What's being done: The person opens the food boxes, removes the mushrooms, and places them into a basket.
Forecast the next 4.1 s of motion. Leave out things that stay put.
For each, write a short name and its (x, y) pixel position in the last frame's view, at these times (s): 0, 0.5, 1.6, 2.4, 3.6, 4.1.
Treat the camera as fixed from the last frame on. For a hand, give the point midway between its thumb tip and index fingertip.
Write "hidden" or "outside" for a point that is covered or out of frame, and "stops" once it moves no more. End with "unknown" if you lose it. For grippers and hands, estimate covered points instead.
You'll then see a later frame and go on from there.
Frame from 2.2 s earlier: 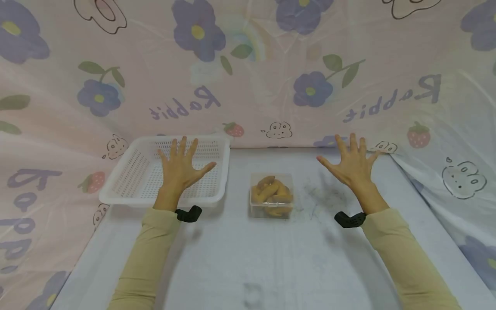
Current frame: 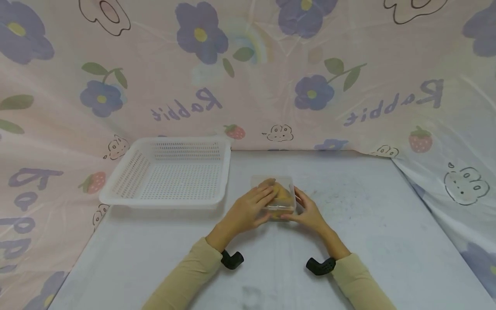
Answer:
left hand: (276, 204) (278, 205) (278, 203) (278, 199) (262, 199) (257, 208)

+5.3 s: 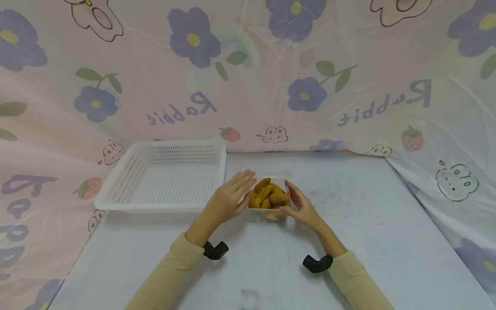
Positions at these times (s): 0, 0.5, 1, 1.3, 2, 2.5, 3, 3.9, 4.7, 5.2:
hinged clear plastic box lid: (270, 175) (270, 170) (270, 164) stops
left hand: (254, 187) (256, 177) (260, 168) (260, 163) (263, 157) (263, 158) (269, 172) (284, 200) stops

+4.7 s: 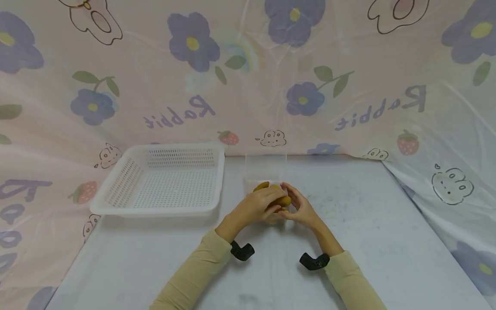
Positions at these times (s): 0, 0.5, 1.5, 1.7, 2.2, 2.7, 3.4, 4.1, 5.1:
small yellow-brown mushroom: (284, 201) (283, 198) (260, 186) (254, 183) (232, 181) (215, 182) (202, 187) (200, 203) (200, 203)
left hand: (286, 203) (285, 202) (262, 189) (254, 187) (233, 184) (215, 185) (202, 189) (211, 191) (255, 202)

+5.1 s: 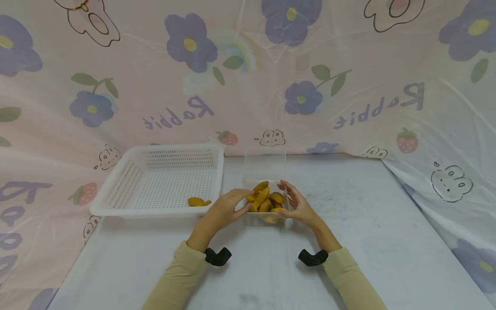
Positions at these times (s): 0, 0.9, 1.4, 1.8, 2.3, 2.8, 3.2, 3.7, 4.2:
long-stemmed yellow-brown mushroom: (261, 197) (263, 197) (263, 197) (262, 195) (258, 191) (248, 182) (238, 176) (216, 170) (199, 169)
left hand: (254, 201) (266, 200) (266, 199) (265, 196) (262, 192) (253, 183) (242, 177) (220, 171) (201, 170)

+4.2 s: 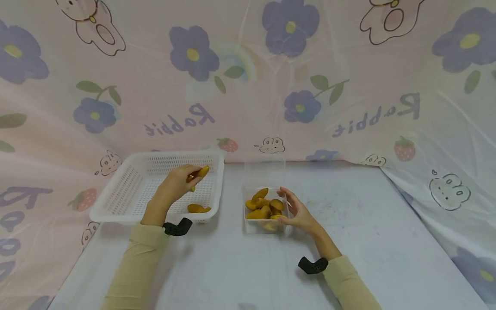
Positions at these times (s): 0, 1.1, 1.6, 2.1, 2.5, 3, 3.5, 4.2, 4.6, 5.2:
long-stemmed yellow-brown mushroom: (199, 174) (195, 176) (189, 175) stops
left hand: (202, 176) (201, 179) (217, 181) (237, 186) (250, 188) (261, 192) (265, 191) (268, 192) (266, 193) (259, 191)

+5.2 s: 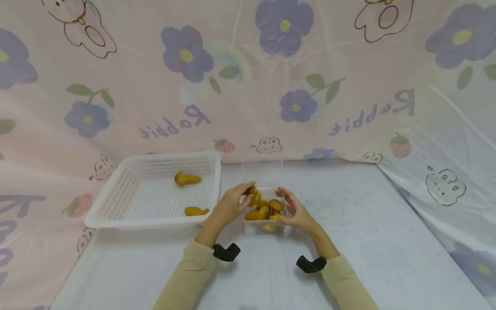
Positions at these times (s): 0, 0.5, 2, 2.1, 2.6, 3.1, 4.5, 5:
wide-capped yellow-brown mushroom: (254, 195) (252, 194) (235, 181) (231, 180) (214, 177) (202, 180) (204, 201) (204, 201)
left hand: (257, 192) (253, 190) (231, 178) (227, 177) (209, 174) (197, 176) (212, 191) (239, 202)

